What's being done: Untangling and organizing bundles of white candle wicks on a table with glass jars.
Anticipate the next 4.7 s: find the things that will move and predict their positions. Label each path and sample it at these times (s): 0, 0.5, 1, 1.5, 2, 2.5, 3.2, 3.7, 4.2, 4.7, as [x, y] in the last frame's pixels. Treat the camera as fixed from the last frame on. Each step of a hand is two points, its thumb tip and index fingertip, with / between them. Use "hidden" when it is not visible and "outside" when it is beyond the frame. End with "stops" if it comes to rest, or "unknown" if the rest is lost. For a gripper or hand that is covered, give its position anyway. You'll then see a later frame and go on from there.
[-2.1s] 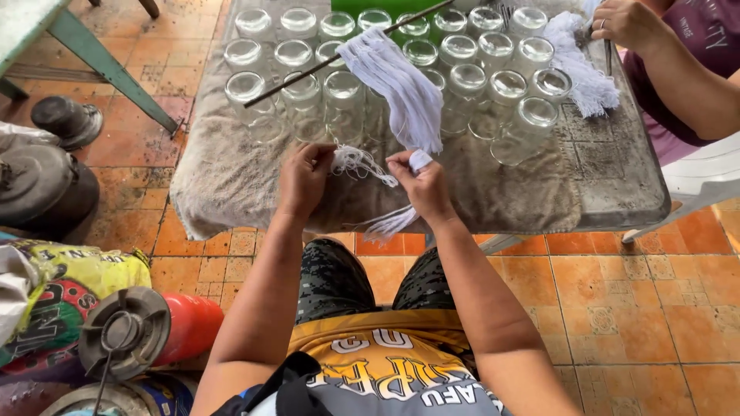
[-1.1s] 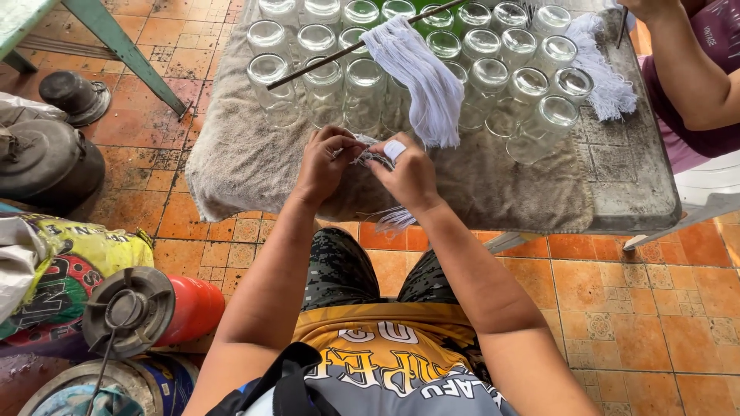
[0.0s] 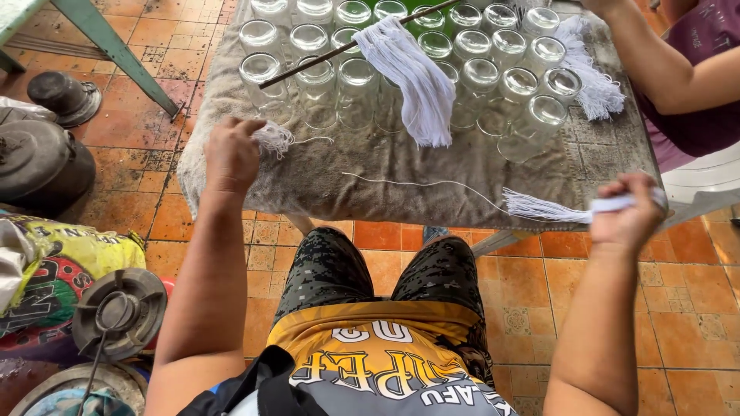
small bundle of straightened white wicks: [572, 211] [441, 181] [438, 181] [447, 179] [517, 177] [452, 172] [399, 189] [423, 179] [413, 174] [486, 176]
left hand: [256, 139]/[262, 121] [339, 163]/[341, 157] [349, 166]/[349, 162] [345, 174]/[340, 173] [318, 147]/[314, 148] [418, 152]/[421, 130] [391, 164]/[398, 165] [390, 155]/[389, 152] [397, 154]/[395, 150] [374, 161]/[378, 159]
right hand: [623, 181]/[634, 183] [370, 168]/[361, 143] [365, 172]/[361, 140] [370, 167]/[370, 138] [525, 155]/[544, 105] [405, 156]/[415, 120] [395, 171]/[376, 154] [396, 151]/[394, 151] [425, 142]/[419, 156] [527, 132]/[533, 101]

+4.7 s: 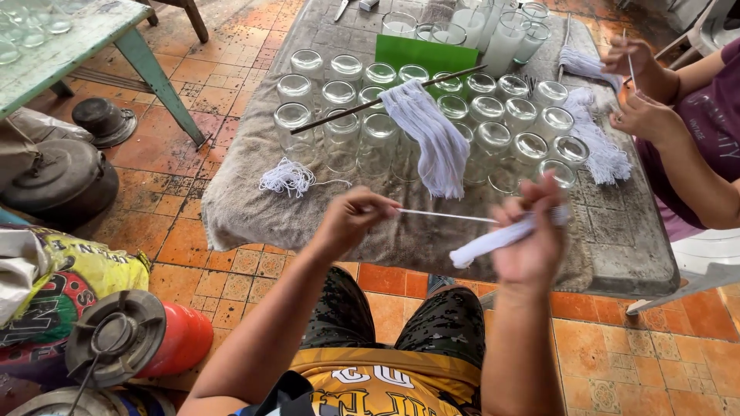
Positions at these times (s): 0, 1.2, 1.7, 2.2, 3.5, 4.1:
tangled clump of white wicks: [287, 178] [402, 216] [277, 182] [271, 178] stops
small bundle of straightened white wicks: [503, 236] [436, 244] [476, 247] [478, 248] [487, 255] [515, 242]
left hand: [394, 211]/[398, 209] [381, 216]/[376, 213] [251, 165]/[249, 168] [416, 220]/[411, 212] [360, 197]/[356, 194] [362, 180]/[353, 180]
right hand: [544, 199]/[550, 171] [437, 195]/[435, 199] [495, 201]/[490, 206] [500, 202]/[495, 205] [518, 204]/[514, 197] [549, 189]/[568, 180]

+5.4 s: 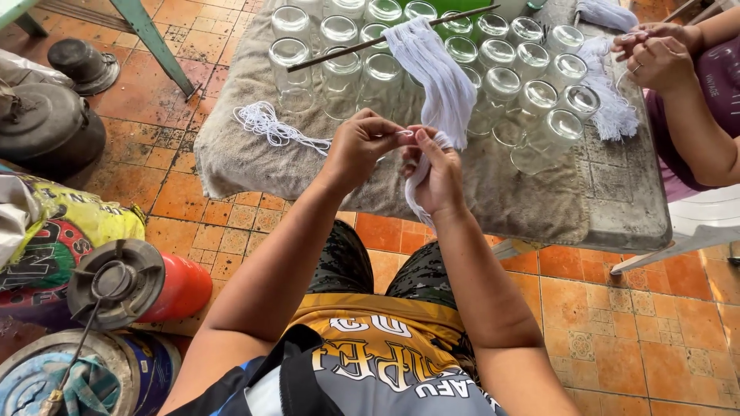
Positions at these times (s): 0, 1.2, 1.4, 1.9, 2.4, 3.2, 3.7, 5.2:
small bundle of straightened white wicks: [416, 179] [403, 197] [405, 188] [409, 181] [412, 170] [405, 188] [426, 177] [472, 168]
left hand: [408, 138]/[406, 131] [414, 161]/[413, 156] [397, 126]/[396, 123] [398, 139]/[396, 141] [402, 136]/[404, 129] [405, 148]/[402, 143] [392, 167]/[395, 166] unknown
right hand: [422, 133]/[412, 130] [411, 149]/[409, 157] [406, 137]/[405, 138] [404, 134]/[404, 136] [436, 124]/[429, 133] [391, 179]/[386, 178] [478, 118]/[483, 93] [438, 155]/[457, 130]

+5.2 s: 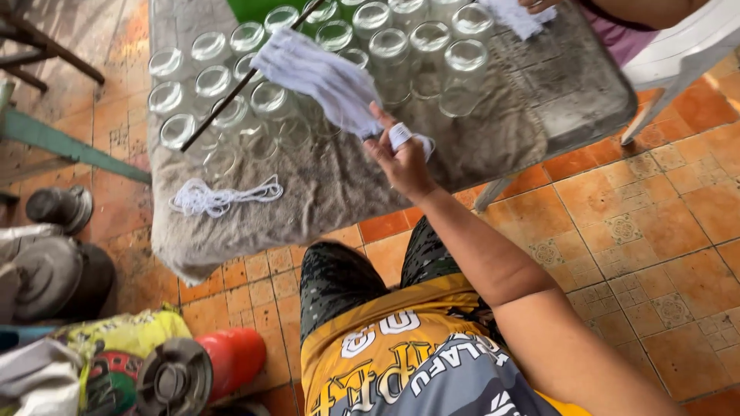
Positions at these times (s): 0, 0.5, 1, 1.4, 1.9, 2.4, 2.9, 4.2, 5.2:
small bundle of straightened white wicks: [407, 139] [402, 139] [399, 134] [396, 133] [389, 137] [346, 163] [343, 155] [421, 160] [413, 165]
right hand: [368, 144]/[373, 111] [367, 138]/[370, 108] [362, 139]/[361, 118] [363, 136]/[359, 121] [352, 141]/[346, 134] [267, 163]/[267, 152] [319, 133]/[322, 140] [419, 119]/[423, 119] [415, 121]/[414, 120]

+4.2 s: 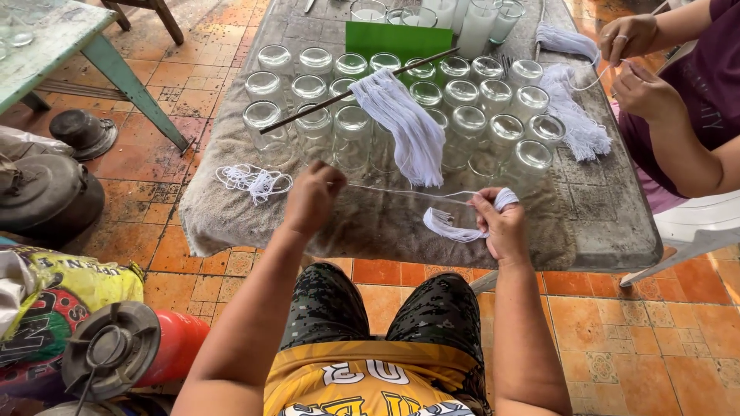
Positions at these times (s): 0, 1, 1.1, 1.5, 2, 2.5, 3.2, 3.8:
small bundle of straightened white wicks: [462, 231] [459, 233] [462, 231] [447, 202] [434, 206] [405, 229] [422, 221] [398, 233]
left hand: [347, 183]/[346, 182] [315, 179]/[309, 179] [315, 180]/[310, 180] [360, 178]/[365, 174] [396, 202]/[395, 199] [398, 197]/[397, 195] [391, 197]/[389, 196] [391, 199]/[393, 196]
right hand: [475, 195]/[478, 196] [476, 197]/[475, 196] [481, 188]/[479, 186] [409, 194]/[411, 197] [405, 199]/[403, 198] [400, 202]/[396, 201] [397, 199]/[398, 203] [396, 220]/[395, 230]

